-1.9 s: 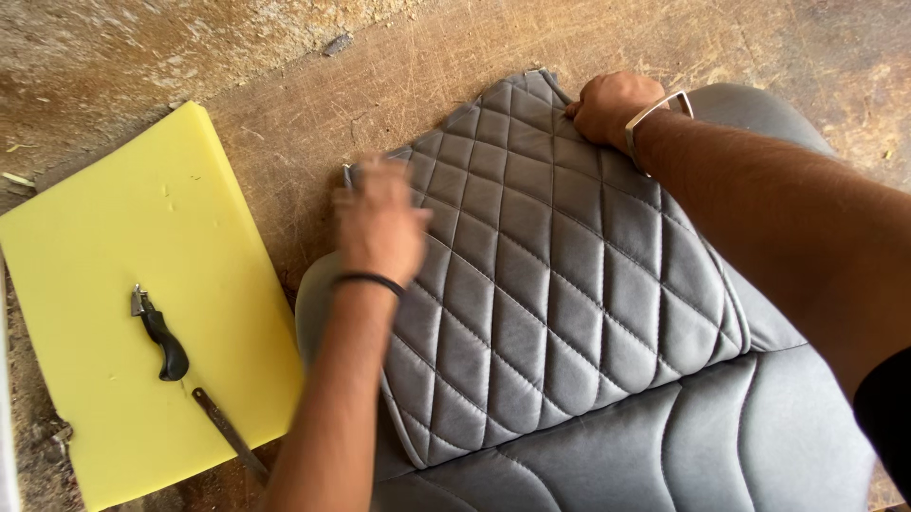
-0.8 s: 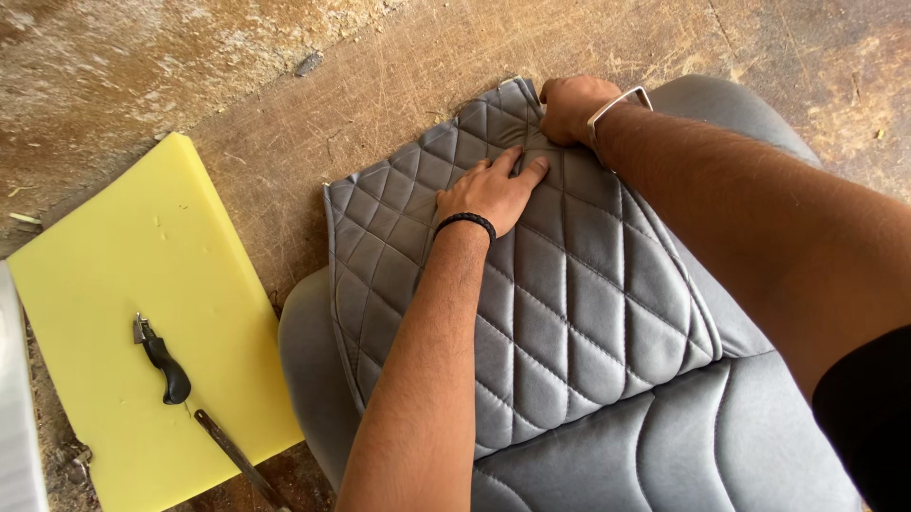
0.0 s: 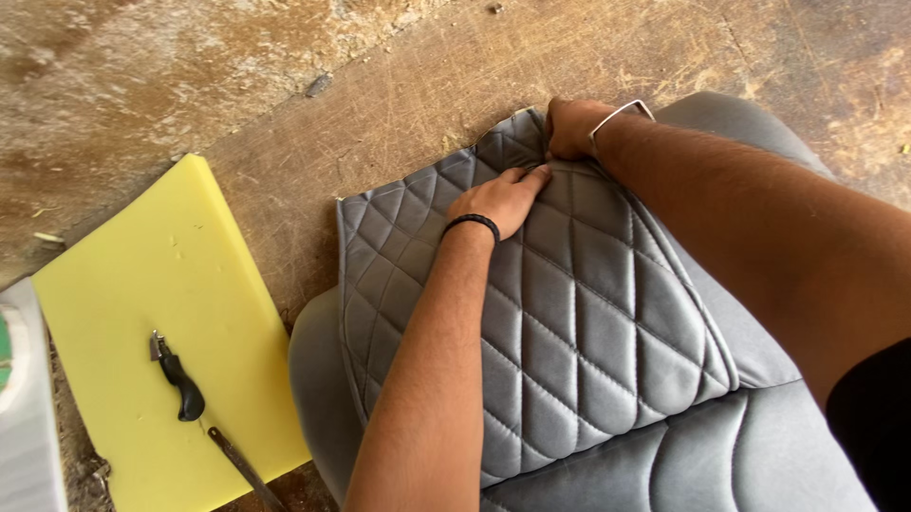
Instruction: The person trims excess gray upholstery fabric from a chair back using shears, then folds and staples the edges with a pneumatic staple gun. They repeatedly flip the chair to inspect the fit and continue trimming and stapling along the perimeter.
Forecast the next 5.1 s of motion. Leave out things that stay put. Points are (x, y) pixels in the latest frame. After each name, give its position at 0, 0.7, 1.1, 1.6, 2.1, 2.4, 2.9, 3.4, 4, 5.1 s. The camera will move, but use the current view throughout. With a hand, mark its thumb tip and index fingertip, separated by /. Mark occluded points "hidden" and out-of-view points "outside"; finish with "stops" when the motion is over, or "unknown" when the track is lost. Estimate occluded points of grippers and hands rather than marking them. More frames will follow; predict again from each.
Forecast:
gray quilted upholstery panel: (527, 306) (521, 318) (501, 309) (498, 305) (504, 294) (527, 293) (568, 308) (545, 308) (524, 305) (524, 305)
left hand: (544, 167)/(522, 170) (521, 169)/(515, 181) (508, 172)/(499, 170) (443, 322)/(408, 280) (423, 258)/(402, 230) (429, 237)/(414, 220) (439, 229)/(437, 232) (482, 456)/(429, 404) (460, 428)/(407, 387) (626, 494)/(551, 469)
right hand: (547, 158)/(553, 128) (530, 175)/(546, 168) (508, 268)/(527, 198) (495, 245)/(520, 176) (509, 217)/(533, 161) (517, 195)/(538, 151) (531, 182)/(573, 163) (559, 158)/(583, 148) (605, 477)/(604, 419) outside

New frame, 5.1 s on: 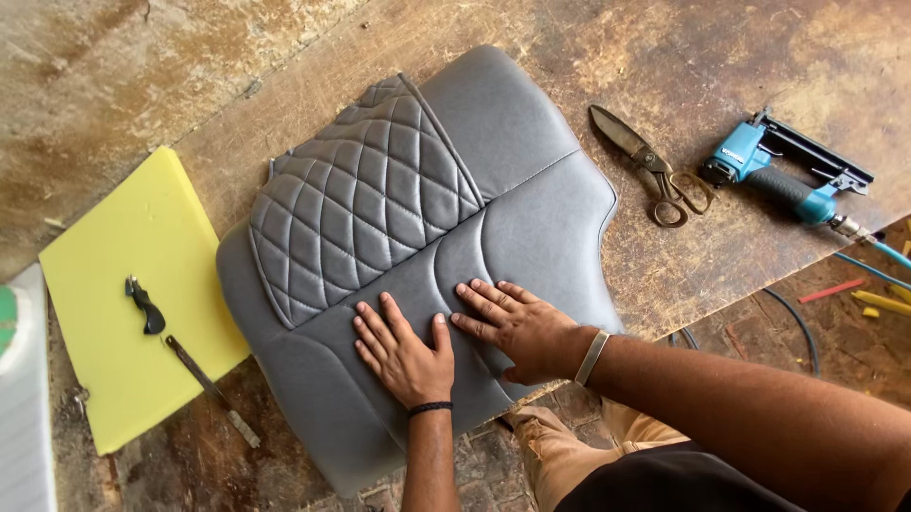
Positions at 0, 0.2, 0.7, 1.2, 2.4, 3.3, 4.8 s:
left hand: (437, 313)/(380, 293) (441, 315)/(384, 294) (400, 293)/(374, 269) (413, 295)/(394, 280) (393, 279)/(389, 262) (389, 280)/(386, 265) (395, 284)/(390, 270)
right hand: (504, 380)/(451, 315) (511, 387)/(454, 315) (489, 407)/(442, 308) (432, 311)/(429, 259) (444, 266)/(424, 236) stops

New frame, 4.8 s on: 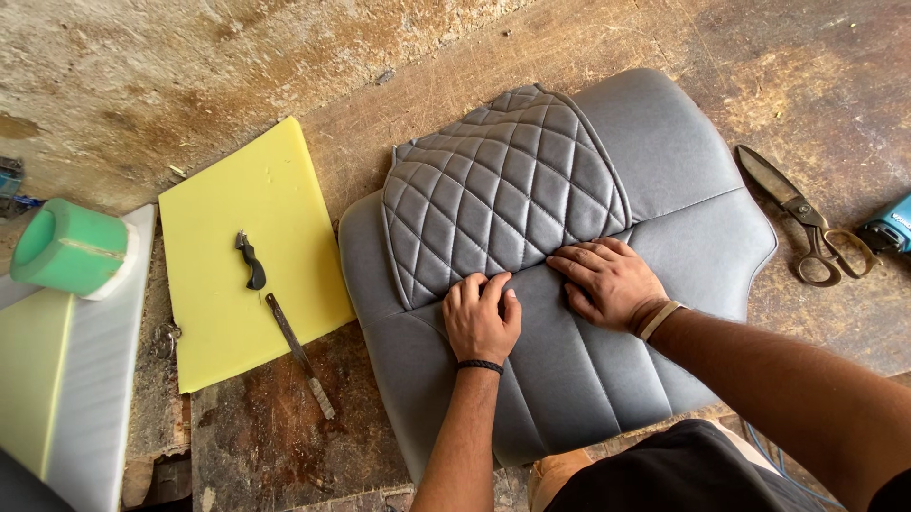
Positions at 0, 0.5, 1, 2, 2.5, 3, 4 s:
left hand: (509, 291)/(504, 275) (508, 290)/(503, 275) (508, 289)/(503, 274) (508, 290)/(503, 275) (504, 290)/(500, 276) (499, 290)/(496, 275) (623, 377)/(624, 323)
right hand: (567, 289)/(550, 255) (568, 288)/(550, 255) (568, 288)/(550, 255) (567, 288)/(550, 254) (566, 289)/(548, 255) (561, 291)/(544, 257) (653, 466)/(655, 437)

